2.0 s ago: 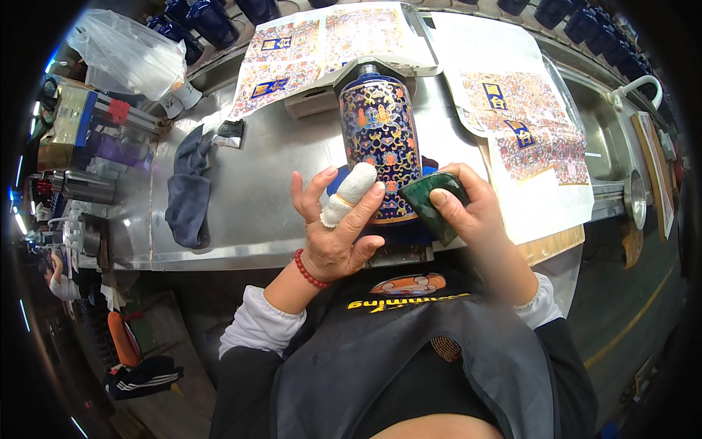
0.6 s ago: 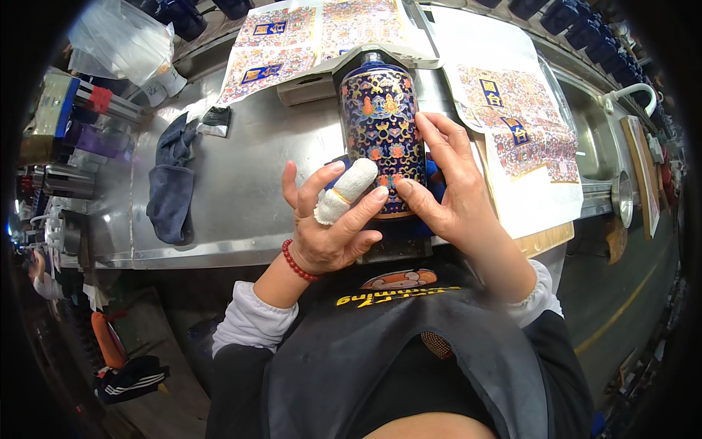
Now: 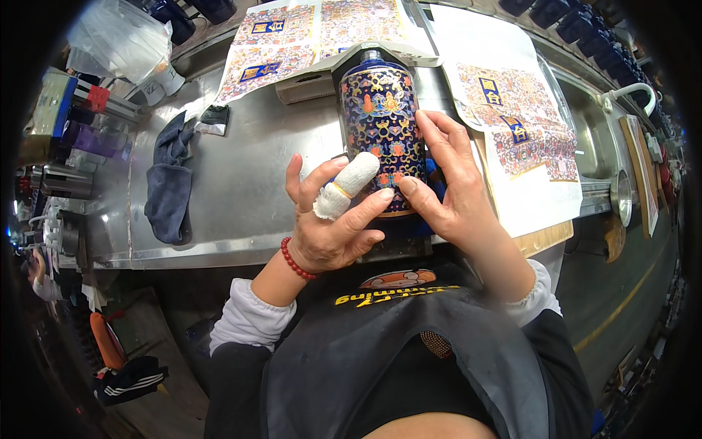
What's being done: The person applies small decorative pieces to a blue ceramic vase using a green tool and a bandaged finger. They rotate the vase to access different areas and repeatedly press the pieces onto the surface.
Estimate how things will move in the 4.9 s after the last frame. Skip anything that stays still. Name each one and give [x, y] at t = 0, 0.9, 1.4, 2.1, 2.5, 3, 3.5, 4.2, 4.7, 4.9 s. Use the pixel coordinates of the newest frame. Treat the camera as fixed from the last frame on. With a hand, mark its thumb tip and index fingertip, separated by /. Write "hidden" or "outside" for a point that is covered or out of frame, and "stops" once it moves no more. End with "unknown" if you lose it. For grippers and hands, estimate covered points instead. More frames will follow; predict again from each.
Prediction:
green scraper tool: hidden hidden hidden [431, 160] [433, 159] [432, 152] [432, 149] [431, 145] stops
left hand: [385, 233]/[385, 194] [386, 235]/[385, 199] [388, 228]/[384, 195] [391, 251]/[394, 202] [387, 250]/[391, 218] [387, 245]/[393, 219] [397, 254]/[404, 219] [379, 199]/[366, 151] [383, 205]/[371, 159] [383, 208]/[370, 160]

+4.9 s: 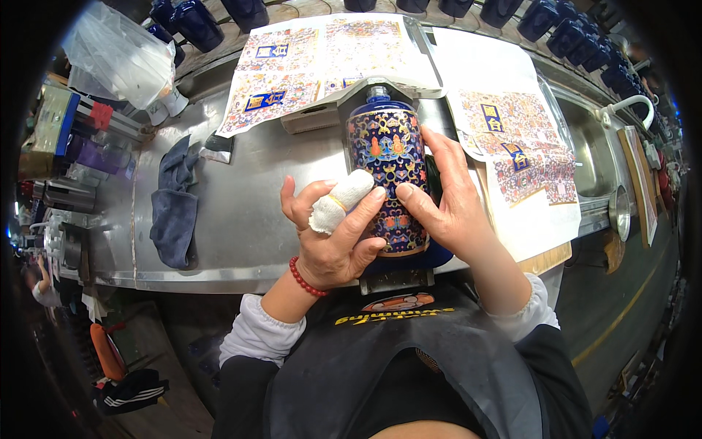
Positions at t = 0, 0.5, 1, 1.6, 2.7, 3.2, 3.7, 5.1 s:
green scraper tool: [432, 179] [433, 167] [433, 171] [433, 170] [453, 145] [415, 76] [437, 120] hidden
left hand: [388, 245]/[375, 197] [417, 278]/[416, 208] [393, 247]/[371, 183] [401, 252]/[374, 181] [427, 265]/[398, 164] [411, 257]/[387, 176] [412, 258]/[366, 166] [381, 151]/[371, 108]
right hand: [400, 188]/[424, 127] [421, 175]/[425, 131] [400, 182]/[426, 121] [399, 181]/[425, 119] [438, 157]/[448, 110] [409, 90]/[406, 73] [431, 141]/[425, 119] [438, 115]/[401, 88]

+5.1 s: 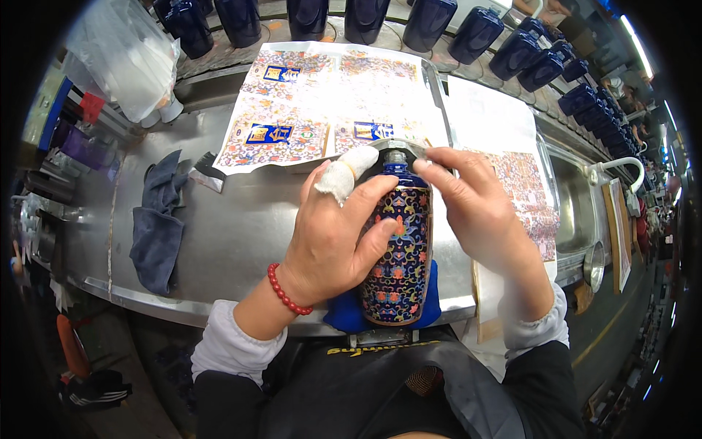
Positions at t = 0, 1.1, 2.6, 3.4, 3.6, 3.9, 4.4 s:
green scraper tool: hidden [449, 146] hidden hidden hidden hidden [428, 222]
left hand: [393, 224]/[390, 178] [406, 195]/[386, 173] [408, 259]/[383, 187] [411, 274]/[369, 183] [429, 290]/[378, 185] [443, 289]/[416, 198] [416, 331]/[405, 262]
right hand: [451, 190]/[424, 162] [448, 137]/[434, 108] [446, 224]/[421, 184] [443, 224]/[420, 183] [446, 226]/[426, 178] [447, 225]/[432, 179] [431, 226]/[423, 207]

